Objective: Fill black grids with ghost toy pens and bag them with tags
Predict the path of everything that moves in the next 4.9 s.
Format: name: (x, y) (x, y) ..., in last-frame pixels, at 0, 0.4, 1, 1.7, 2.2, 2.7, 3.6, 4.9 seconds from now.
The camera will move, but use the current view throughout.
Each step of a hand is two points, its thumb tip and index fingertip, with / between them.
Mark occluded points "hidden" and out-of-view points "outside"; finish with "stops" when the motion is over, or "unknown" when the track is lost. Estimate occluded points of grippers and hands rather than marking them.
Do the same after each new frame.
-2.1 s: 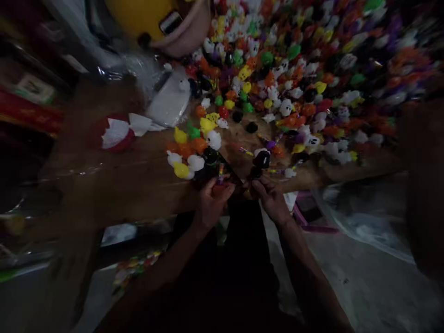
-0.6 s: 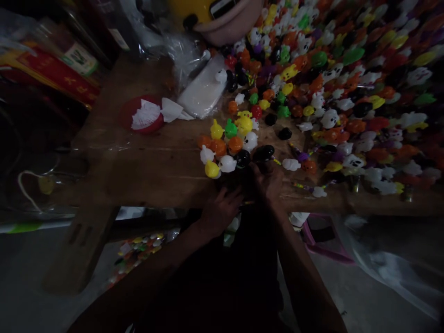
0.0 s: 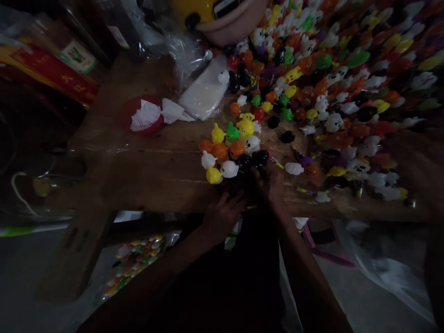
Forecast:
black ghost toy pen: (260, 159) (265, 159) (259, 158) (260, 159) (259, 161) (259, 161) (257, 148) (257, 148)
orange toy pen with purple stem: (312, 170) (312, 170) (312, 170) (312, 170) (312, 170) (312, 170) (280, 177) (248, 182)
left hand: (237, 207)/(246, 201) (236, 207)/(246, 202) (235, 207)/(246, 201) (235, 207)/(247, 201) (236, 207)/(246, 200) (237, 208)/(247, 202) (228, 209)/(237, 203) (221, 216)/(233, 203)
right hand: (252, 168)/(250, 171) (250, 167)/(247, 167) (248, 168)/(246, 165) (248, 168)/(249, 172) (249, 165)/(249, 170) (249, 169)/(246, 171) (312, 168)/(315, 167) (233, 187)/(238, 190)

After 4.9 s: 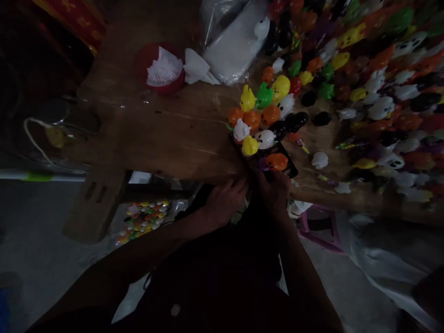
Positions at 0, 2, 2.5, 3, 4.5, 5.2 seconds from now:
orange toy pen with purple stem: (276, 162) (266, 165) stops
orange pumpkin toy pen: hidden hidden hidden (331, 143) (279, 158) (278, 156)
left hand: (236, 192)/(249, 182) (235, 179)/(252, 173) (241, 179)/(253, 172) (244, 178)/(258, 170) (242, 173)/(252, 172) (242, 175)/(253, 172)
right hand: (255, 165)/(257, 169) (353, 138)/(351, 142) (322, 143)/(317, 140) (315, 158)/(308, 161) (261, 163)/(256, 168) (328, 142)/(320, 145)

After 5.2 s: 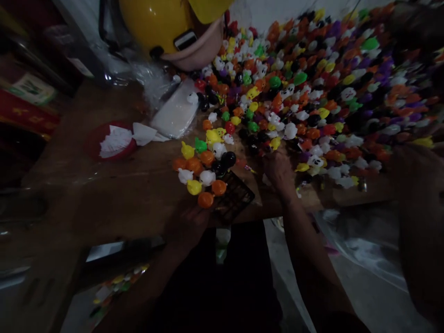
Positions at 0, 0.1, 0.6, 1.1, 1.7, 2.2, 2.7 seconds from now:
black ghost toy pen: (263, 150) (266, 153) (232, 176) (232, 178) (227, 176) stops
black ghost toy pen: hidden hidden hidden hidden hidden (290, 146) (256, 170)
right hand: (268, 159)/(265, 162) (264, 161)/(263, 161) (229, 180)/(227, 183) (230, 185)/(229, 187) (270, 161)/(265, 158) (268, 159)/(269, 160) (246, 181)/(247, 185)

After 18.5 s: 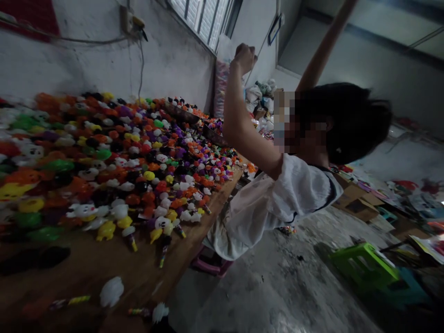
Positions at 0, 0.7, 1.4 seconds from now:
right hand: (118, 270)/(141, 264) outside/(98, 308) (190, 229)/(178, 217)

